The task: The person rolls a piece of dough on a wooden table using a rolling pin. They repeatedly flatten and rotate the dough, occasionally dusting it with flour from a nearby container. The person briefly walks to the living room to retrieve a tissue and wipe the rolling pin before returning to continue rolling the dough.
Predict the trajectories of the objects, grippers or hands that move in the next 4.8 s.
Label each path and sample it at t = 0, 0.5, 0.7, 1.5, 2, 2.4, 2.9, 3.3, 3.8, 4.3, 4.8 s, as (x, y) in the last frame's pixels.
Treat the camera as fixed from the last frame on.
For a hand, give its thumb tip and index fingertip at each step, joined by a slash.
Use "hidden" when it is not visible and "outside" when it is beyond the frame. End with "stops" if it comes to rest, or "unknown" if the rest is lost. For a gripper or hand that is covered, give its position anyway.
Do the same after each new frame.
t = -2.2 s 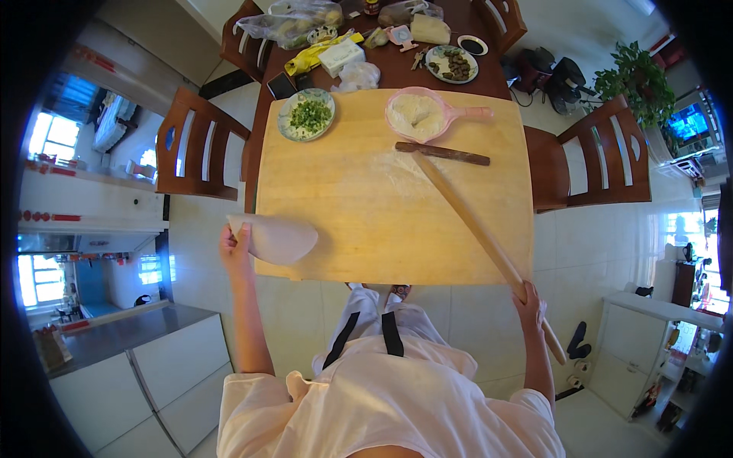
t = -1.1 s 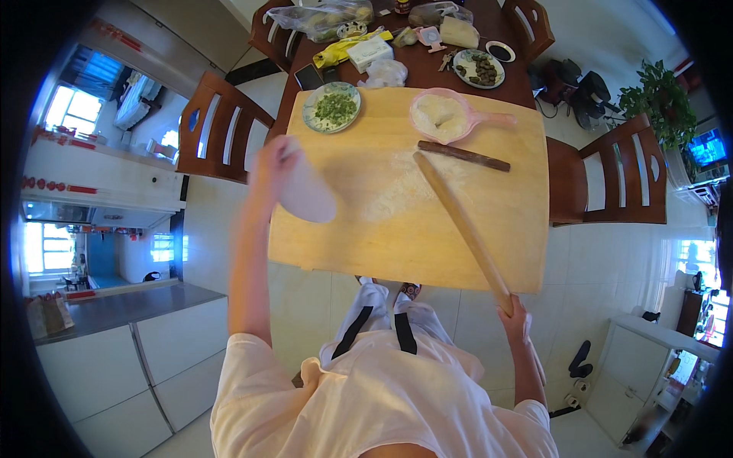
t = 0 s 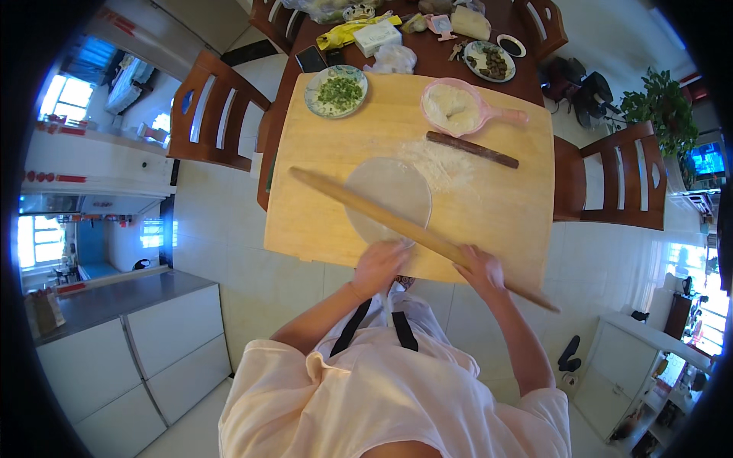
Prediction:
round flat dough sheet: (388, 199) (395, 204) (393, 200) (380, 214) (377, 211) (376, 204) (377, 197) (390, 210) (394, 202) (394, 199) (394, 195)
long light wooden rolling pin: (426, 238) (396, 219) (399, 201) (390, 245) (379, 218) (379, 210) (388, 249) (388, 241) (393, 201) (389, 215) (392, 215)
left hand: (398, 259)/(403, 247) (371, 205)/(366, 176) (383, 169)/(381, 145) (340, 199)/(334, 187) (352, 198)/(349, 172) (371, 179)/(372, 156) (347, 181)/(340, 181) (358, 241)/(352, 214) (369, 162)/(366, 144) (369, 242)/(370, 241) (386, 232)/(388, 233)
right hand: (456, 266)/(462, 245) (427, 225)/(438, 197) (440, 190)/(452, 167) (407, 260)/(407, 242) (408, 203)/(419, 179) (402, 205)/(408, 184) (404, 260)/(404, 245) (421, 248)/(433, 224) (429, 186)/(437, 168) (415, 233)/(409, 213) (416, 229)/(409, 209)

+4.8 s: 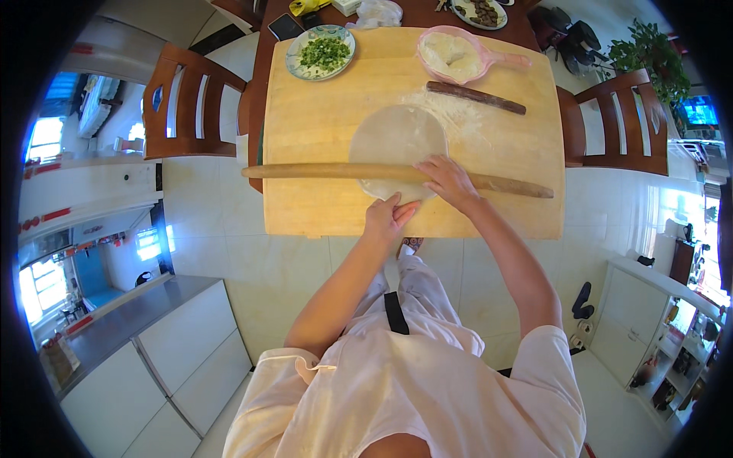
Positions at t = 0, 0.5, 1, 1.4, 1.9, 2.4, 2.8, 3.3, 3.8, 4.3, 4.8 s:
round flat dough sheet: (397, 153) (400, 154) (399, 164) (401, 151) (402, 148) (408, 152) (401, 161) (395, 172) (398, 171) (401, 169) (403, 163)
long light wooden rolling pin: (399, 174) (402, 178) (398, 193) (398, 171) (399, 175) (400, 173) (400, 185) (397, 190) (397, 183) (397, 181) (400, 168)
left hand: (394, 194)/(396, 194) (398, 188)/(401, 173) (401, 209)/(400, 185) (411, 172)/(405, 148) (399, 175)/(398, 150) (388, 173)/(384, 142) (367, 185)/(360, 166) (397, 199)/(396, 175) (390, 172)/(387, 149) (384, 166)/(378, 138) (368, 148)/(362, 124)
right hand: (426, 186)/(416, 166) (418, 190)/(416, 173) (404, 202)/(407, 181) (400, 170)/(409, 145) (395, 175)/(407, 148) (433, 161)/(442, 139) (442, 183)/(453, 165) (422, 179)/(430, 153) (402, 176)/(410, 153) (423, 169)/(434, 144) (448, 150)/(459, 131)

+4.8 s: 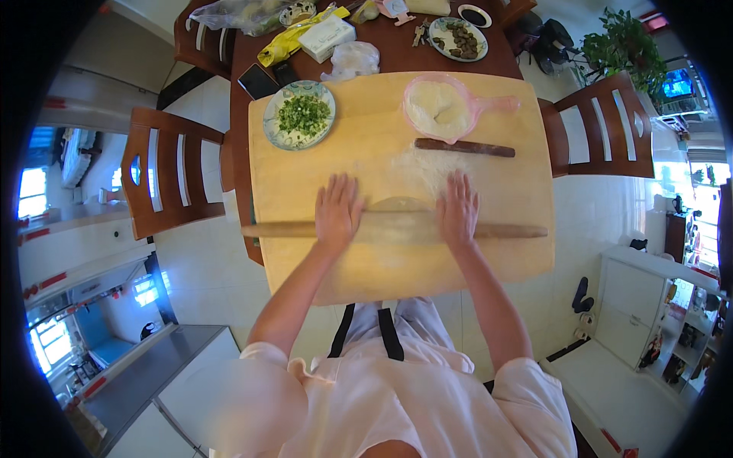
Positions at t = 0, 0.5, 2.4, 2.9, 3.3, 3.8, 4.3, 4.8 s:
round flat dough sheet: (399, 223) (404, 224) (389, 234) (390, 237) (381, 239) (360, 198) (377, 223) (382, 227)
long light wooden rolling pin: (396, 229) (398, 230) (392, 244) (392, 258) (408, 285) (478, 282) (406, 232) (395, 247)
left hand: (362, 212)/(354, 188) (376, 209)/(370, 187) (392, 216)/(385, 202) (396, 207)/(385, 203) (384, 183)/(376, 182) (313, 205)/(314, 201) (384, 263)/(385, 258) (363, 243)/(365, 231)
right hand: (441, 204)/(450, 182) (441, 199)/(448, 179) (419, 264)/(426, 238) (437, 269)/(446, 246) (449, 292)/(449, 281) (545, 314)/(550, 304) (471, 249)/(470, 231) (449, 255)/(443, 236)

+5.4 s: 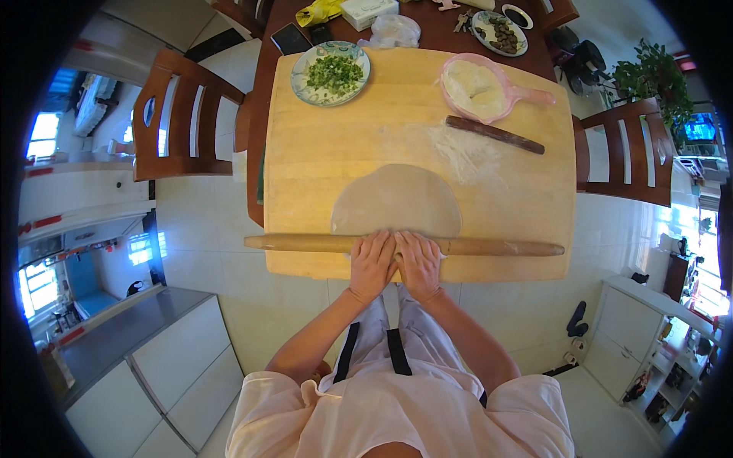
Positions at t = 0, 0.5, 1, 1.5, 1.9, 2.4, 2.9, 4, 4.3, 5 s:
round flat dough sheet: (396, 210) (397, 201) (396, 193) (395, 192) (399, 212) (399, 218) (398, 211) (409, 214) (409, 193) (402, 200)
long light wooden rolling pin: (404, 245) (407, 224) (407, 202) (408, 205) (410, 240) (409, 234) (411, 220) (412, 218) (415, 194) (414, 206)
left hand: (395, 261)/(392, 234) (401, 228)/(396, 201) (384, 200)/(375, 170) (364, 203)/(353, 171) (359, 252)/(351, 227) (397, 249)/(395, 225) (386, 217)/(378, 187) (391, 212)/(388, 186) (407, 179)/(403, 153) (375, 189)/(368, 158)
right hand: (396, 256)/(399, 230) (380, 228)/(386, 199) (407, 185)/(418, 157) (434, 187)/(443, 163) (438, 237)/(448, 223) (398, 234)/(398, 212) (414, 209)/(423, 181) (431, 212)/(436, 190) (422, 178)/(431, 158) (436, 192)/(448, 169)

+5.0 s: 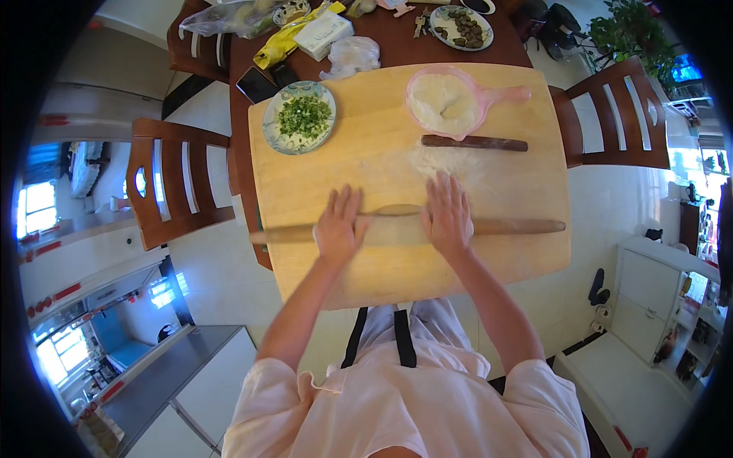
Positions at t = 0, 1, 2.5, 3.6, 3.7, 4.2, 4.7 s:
round flat dough sheet: (395, 227) (406, 252) (342, 217) (372, 230) (373, 236) (371, 232) (372, 229)
long light wooden rolling pin: (408, 230) (412, 274) (492, 237) (395, 255) (398, 265) (389, 257) (388, 256)
left hand: (368, 221)/(356, 193) (389, 231)/(378, 212) (323, 250)/(322, 239) (391, 270)/(381, 250) (394, 279)/(383, 260) (387, 256)/(372, 238) (373, 261)/(358, 239)
right hand: (426, 212)/(435, 187) (441, 265)/(446, 240) (541, 279)/(546, 263) (394, 264)/(384, 249) (397, 274)/(387, 257) (383, 265)/(380, 241) (388, 251)/(388, 223)

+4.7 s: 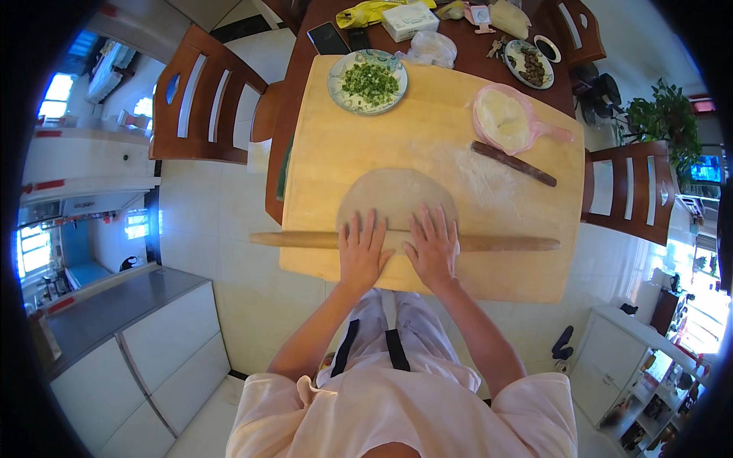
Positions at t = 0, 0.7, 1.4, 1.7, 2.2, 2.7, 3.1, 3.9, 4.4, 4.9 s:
round flat dough sheet: (397, 211) (402, 234) (408, 218) (410, 217) (416, 209) (412, 213) (412, 206) (416, 193) (419, 228) (404, 235)
long light wooden rolling pin: (405, 242) (408, 268) (416, 219) (417, 225) (416, 215) (416, 220) (416, 209) (425, 198) (410, 248) (405, 288)
left hand: (389, 242)/(382, 216) (376, 274)/(376, 247) (408, 207)/(404, 182) (401, 211)/(397, 179) (389, 195)/(384, 162) (393, 206)/(397, 183) (406, 194)/(405, 168) (389, 166)/(385, 138) (398, 212)/(405, 181) (414, 192)/(409, 183)
right hand: (405, 238)/(414, 210) (437, 265)/(447, 253) (418, 198)/(430, 176) (428, 206)/(444, 182) (457, 203)/(473, 181) (434, 216)/(443, 196) (427, 197)/(437, 177) (458, 188)/(475, 168) (453, 249)/(464, 228) (437, 304)/(442, 289)

